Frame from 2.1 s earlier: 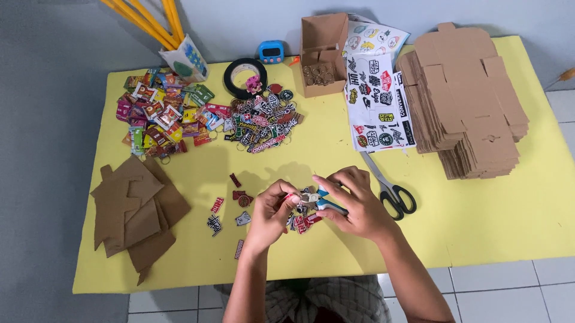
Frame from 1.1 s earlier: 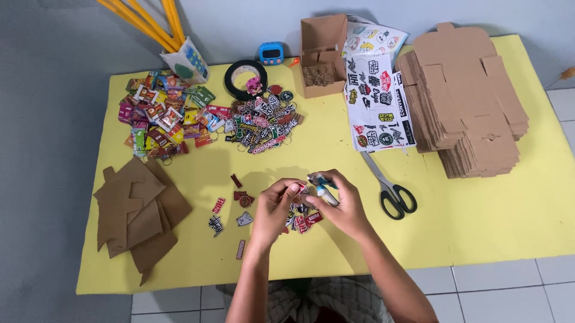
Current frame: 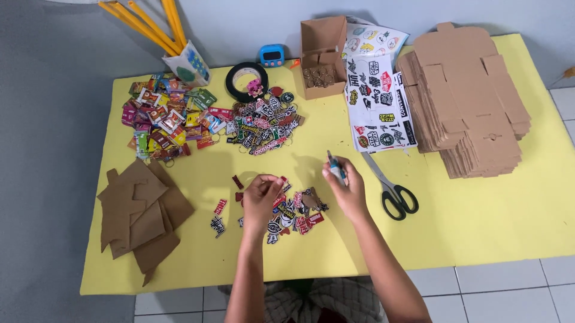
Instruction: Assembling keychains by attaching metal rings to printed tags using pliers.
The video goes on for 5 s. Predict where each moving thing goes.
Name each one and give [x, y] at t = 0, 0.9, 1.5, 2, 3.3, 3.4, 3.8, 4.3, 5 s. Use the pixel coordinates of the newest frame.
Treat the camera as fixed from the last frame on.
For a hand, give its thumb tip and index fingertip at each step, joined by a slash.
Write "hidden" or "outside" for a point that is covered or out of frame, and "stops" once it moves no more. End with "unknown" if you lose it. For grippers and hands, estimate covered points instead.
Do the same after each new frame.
small red printed tag: [283, 180] hidden hidden hidden hidden hidden [285, 200] [291, 192] [303, 190]
left hand: [279, 181]/[279, 180] [246, 176]/[233, 165] [231, 188]/[233, 179] [251, 195]/[259, 189] [285, 206]/[274, 194] [291, 215]/[278, 194] [282, 196]/[283, 195] [294, 196]/[294, 188] [305, 192]/[305, 187]
right hand: [322, 172]/[327, 162] [329, 175]/[337, 156] [317, 183]/[322, 181] [321, 183]/[324, 183] [326, 175]/[328, 174] [326, 176]/[328, 175] [328, 176]/[323, 175] [316, 186]/[310, 181] [316, 185]/[316, 179]

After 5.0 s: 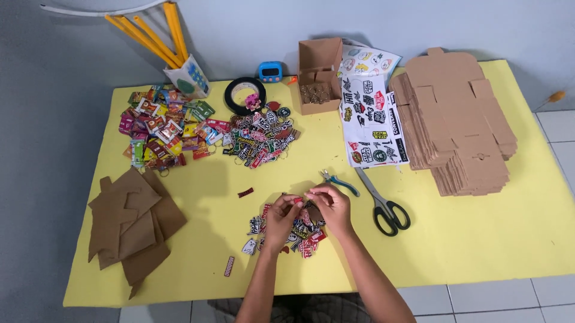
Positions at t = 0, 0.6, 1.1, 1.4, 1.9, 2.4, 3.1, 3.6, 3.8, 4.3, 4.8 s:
right hand: [310, 196]/[311, 190] [312, 195]/[312, 195] [310, 195]/[310, 195] [309, 195]/[310, 196] [308, 197]/[309, 198] [307, 197]/[308, 199] [304, 199]/[304, 202] [301, 199]/[301, 203] [302, 198]/[300, 203] [301, 199]/[294, 197] [297, 202]/[294, 199]

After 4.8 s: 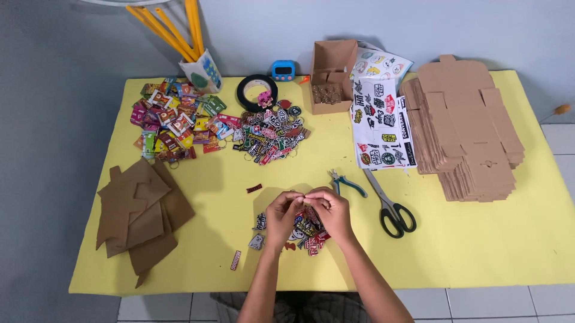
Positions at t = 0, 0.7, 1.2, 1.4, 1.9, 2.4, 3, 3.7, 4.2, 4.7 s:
right hand: [307, 199]/[305, 197] [306, 206]/[304, 203] [307, 203]/[305, 201] [303, 208]/[301, 207] stops

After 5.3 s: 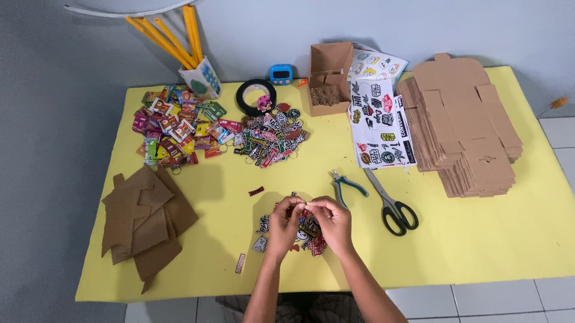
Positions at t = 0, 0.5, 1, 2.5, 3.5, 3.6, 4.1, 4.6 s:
small red printed tag: [303, 205] [301, 203] [295, 199] [294, 200] [307, 168] stops
left hand: [303, 203]/[307, 203] [299, 202]/[304, 201] [293, 199]/[298, 198] [294, 199]/[294, 201] [307, 167]/[306, 168] stops
right hand: [308, 205]/[306, 204] [308, 208]/[305, 206] [305, 210]/[303, 209] [318, 201]/[317, 197] [316, 86]/[321, 99] [317, 92]/[323, 106] [317, 88]/[317, 90] [318, 90]/[319, 83]

